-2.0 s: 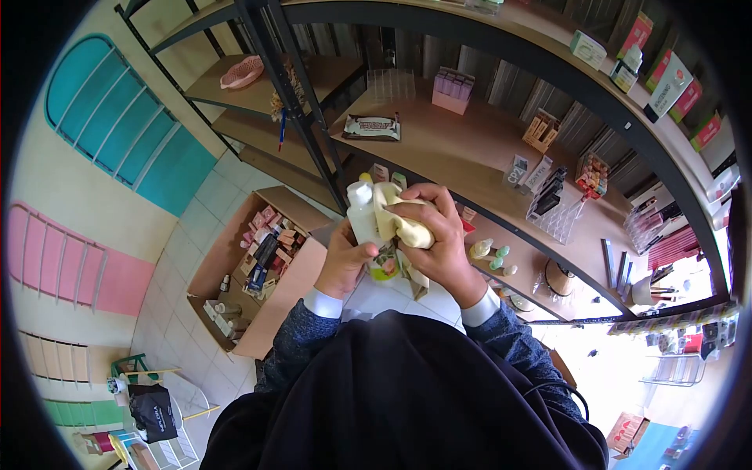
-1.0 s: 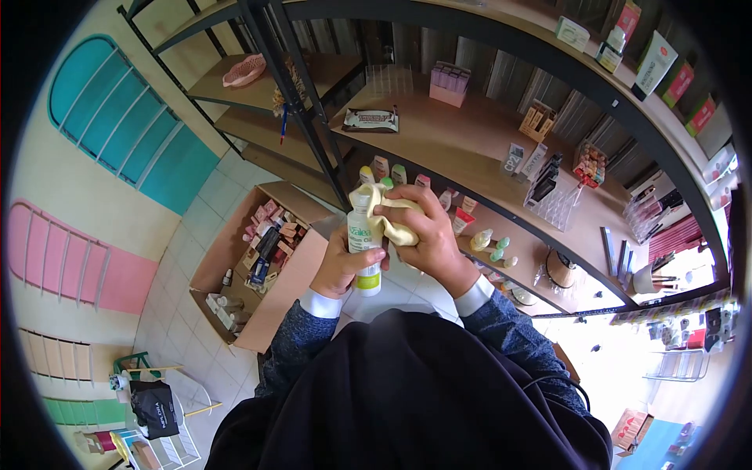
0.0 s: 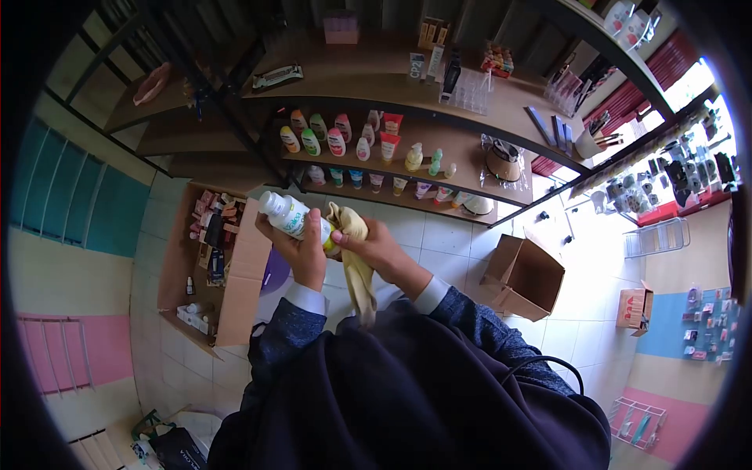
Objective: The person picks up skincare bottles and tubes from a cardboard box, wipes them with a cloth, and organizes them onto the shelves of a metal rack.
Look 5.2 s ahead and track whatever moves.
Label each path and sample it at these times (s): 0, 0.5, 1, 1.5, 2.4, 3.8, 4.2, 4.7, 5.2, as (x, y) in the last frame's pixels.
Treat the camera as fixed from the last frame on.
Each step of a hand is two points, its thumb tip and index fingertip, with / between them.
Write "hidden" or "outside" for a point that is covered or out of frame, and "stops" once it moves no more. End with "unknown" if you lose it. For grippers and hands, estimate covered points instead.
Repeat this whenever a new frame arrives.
yellow cloth: (354, 249) (423, 171) (428, 196) (405, 243) (366, 239) (223, 242) (200, 239) (177, 241) (276, 186)
white bottle with green label: (297, 222) (409, 206) (451, 214) (475, 171) (468, 172) stops
white bottle with green label: hidden hidden hidden hidden hidden (192, 307) (182, 286) (163, 248) (257, 189)
left hand: (310, 212)/(269, 201) (419, 194)/(393, 181) (463, 226)/(444, 207) (424, 250)/(414, 253) (382, 243)/(366, 241) (194, 314)/(185, 308) (182, 290)/(175, 285) (168, 246)/(150, 238) (275, 217)/(240, 186)
right hand: (333, 235)/(336, 231) (437, 165)/(423, 169) (453, 221)/(449, 210) (469, 174)/(478, 167) (448, 190)/(445, 182) (220, 220)/(223, 228) (195, 224)/(197, 218) (170, 227)/(169, 218) (277, 166)/(273, 158)

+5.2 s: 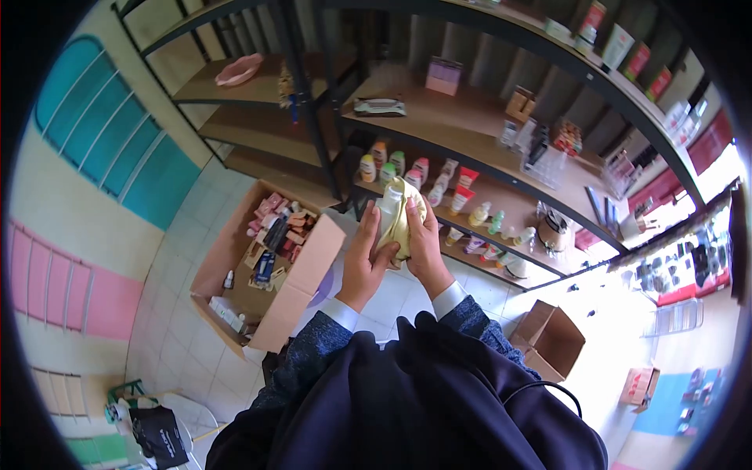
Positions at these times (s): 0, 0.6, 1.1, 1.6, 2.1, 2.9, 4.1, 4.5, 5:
yellow cloth: (402, 216) (533, 250) (534, 244) (504, 230) (495, 228) (465, 255) (455, 253) (456, 259) (461, 267)
white bottle with green label: (387, 214) (566, 258) (562, 268) (514, 243) (474, 228) (463, 220) (458, 214) (467, 219) (484, 226)
left hand: (396, 244)/(372, 206) (532, 268)/(507, 230) (520, 256)/(518, 249) (453, 216)/(486, 253) (430, 204)/(460, 216) (424, 205)/(445, 198) (420, 191)/(441, 201) (426, 194)/(445, 204) (433, 195)/(456, 204)
right hand: (411, 199)/(402, 190) (548, 230)/(534, 223) (535, 232)/(531, 215) (523, 218)/(504, 206) (499, 221)/(504, 205) (453, 258)/(472, 230) (441, 256)/(457, 234) (484, 246)/(460, 233) (485, 247)/(465, 235)

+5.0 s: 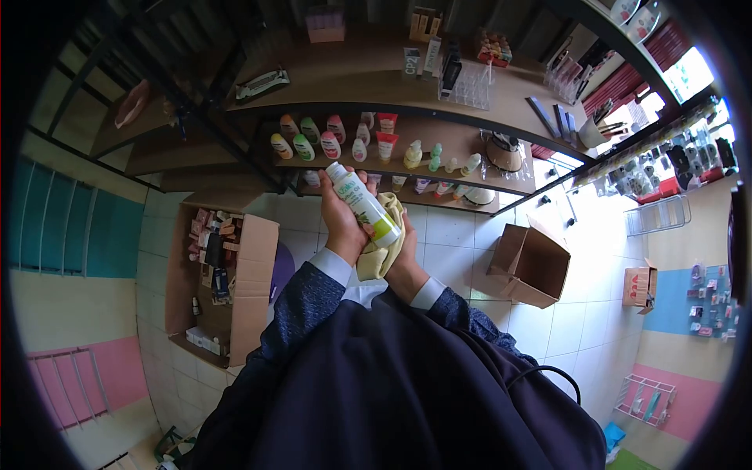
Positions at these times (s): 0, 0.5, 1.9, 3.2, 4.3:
yellow cloth: (383, 237) (397, 180) (387, 250) (239, 273) (200, 263)
white bottle with green label: (363, 206) (409, 222) (469, 147) stops
white bottle with pink rose label: hidden hidden hidden (189, 344) (179, 319)
left hand: (317, 173)/(348, 173) (405, 178)/(400, 176) (397, 243)/(389, 248) (233, 276)/(232, 279) (187, 324)/(185, 324)
right hand: (406, 206)/(378, 199) (417, 171)/(409, 169) (468, 146)/(475, 140) (255, 275)/(250, 259) (192, 245)/(194, 239)

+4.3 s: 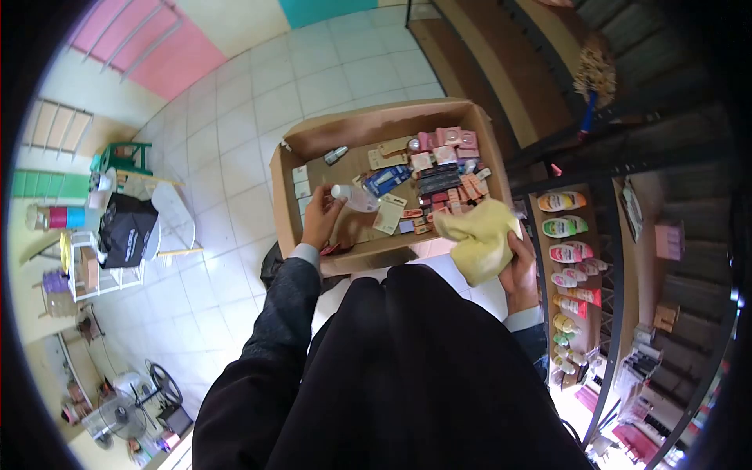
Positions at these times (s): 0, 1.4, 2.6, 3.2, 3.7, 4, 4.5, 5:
yellow cloth: (481, 239) (622, 422) outside outside outside stops
white bottle with pink rose label: (356, 197) (640, 450) hidden hidden hidden hidden hidden hidden
left hand: (344, 199)/(338, 189) (634, 420)/(644, 402) unknown
right hand: (511, 232)/(505, 213) (638, 423)/(645, 403) outside outside outside/(606, 468) outside/(603, 469) outside outside/(604, 467)

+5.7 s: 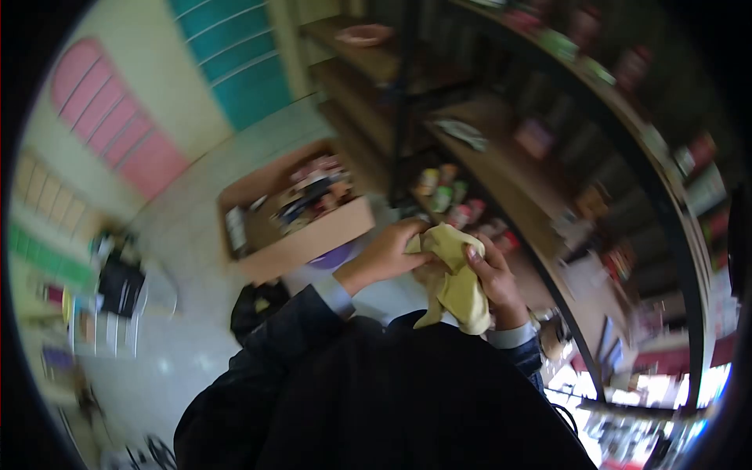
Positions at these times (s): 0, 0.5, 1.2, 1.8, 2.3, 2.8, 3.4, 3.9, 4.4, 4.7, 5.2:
yellow cloth: (454, 275) (259, 234) (296, 193) (284, 198) (252, 157) (277, 142) (469, 244) (582, 269) (566, 249) (506, 219) (455, 211)
white tube with black cap: hidden hidden hidden hidden (231, 136) (283, 118) (468, 200) (547, 292) (624, 290) (725, 238) (712, 208)
left hand: (434, 263)/(434, 231) (276, 221)/(281, 219) (244, 251)/(241, 253) (241, 244)/(241, 242) (220, 132)/(237, 122) (269, 108)/(293, 112) (458, 149)/(490, 167) (562, 240)/(566, 267) (544, 199)/(569, 220) (475, 184)/(503, 203) (424, 183)/(450, 193)
right hand: (475, 243)/(460, 239) (292, 256)/(291, 215) (302, 182)/(304, 181) (295, 182)/(298, 181) (252, 155)/(262, 147) (284, 155)/(288, 125) (488, 242)/(504, 233) (582, 285)/(591, 283) (612, 308)/(619, 291) (712, 234)/(719, 238) (687, 204)/(692, 193)

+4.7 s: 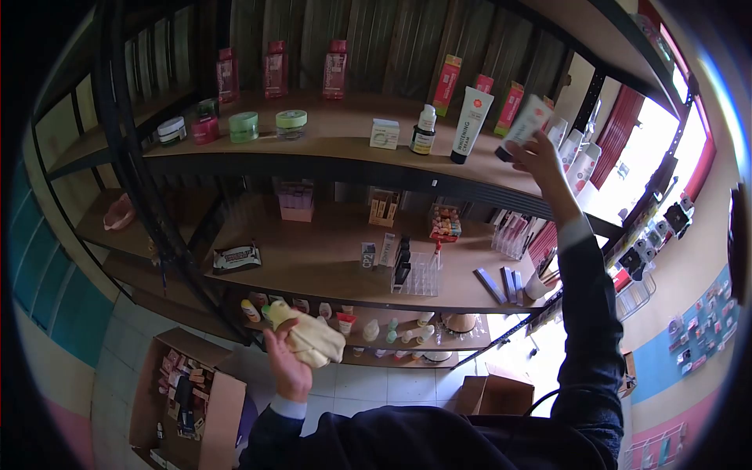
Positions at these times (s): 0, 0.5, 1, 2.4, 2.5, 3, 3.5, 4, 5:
yellow cloth: (307, 334) (271, 354) (269, 359) (175, 398) (177, 396) (178, 398) (202, 399) (191, 394) (153, 384)
white tube with black cap: (524, 128) (487, 117) (456, 110) hidden hidden hidden hidden hidden (296, 143)
white tube with black cap: hidden hidden hidden hidden hidden (180, 464) (196, 451) (172, 422) (152, 364)
left hand: (260, 333)/(294, 322) (231, 355)/(255, 343) (240, 357)/(253, 346) outside outside outside (203, 458)/(200, 457) (173, 428)/(179, 427) (164, 388)/(159, 369)
right hand: (507, 143)/(518, 134) (461, 142)/(460, 126) (468, 143)/(465, 125) (169, 393)/(176, 385) (172, 392)/(178, 385) (173, 393)/(179, 384) (196, 391)/(204, 386) (187, 400)/(193, 380) (166, 396)/(146, 389)

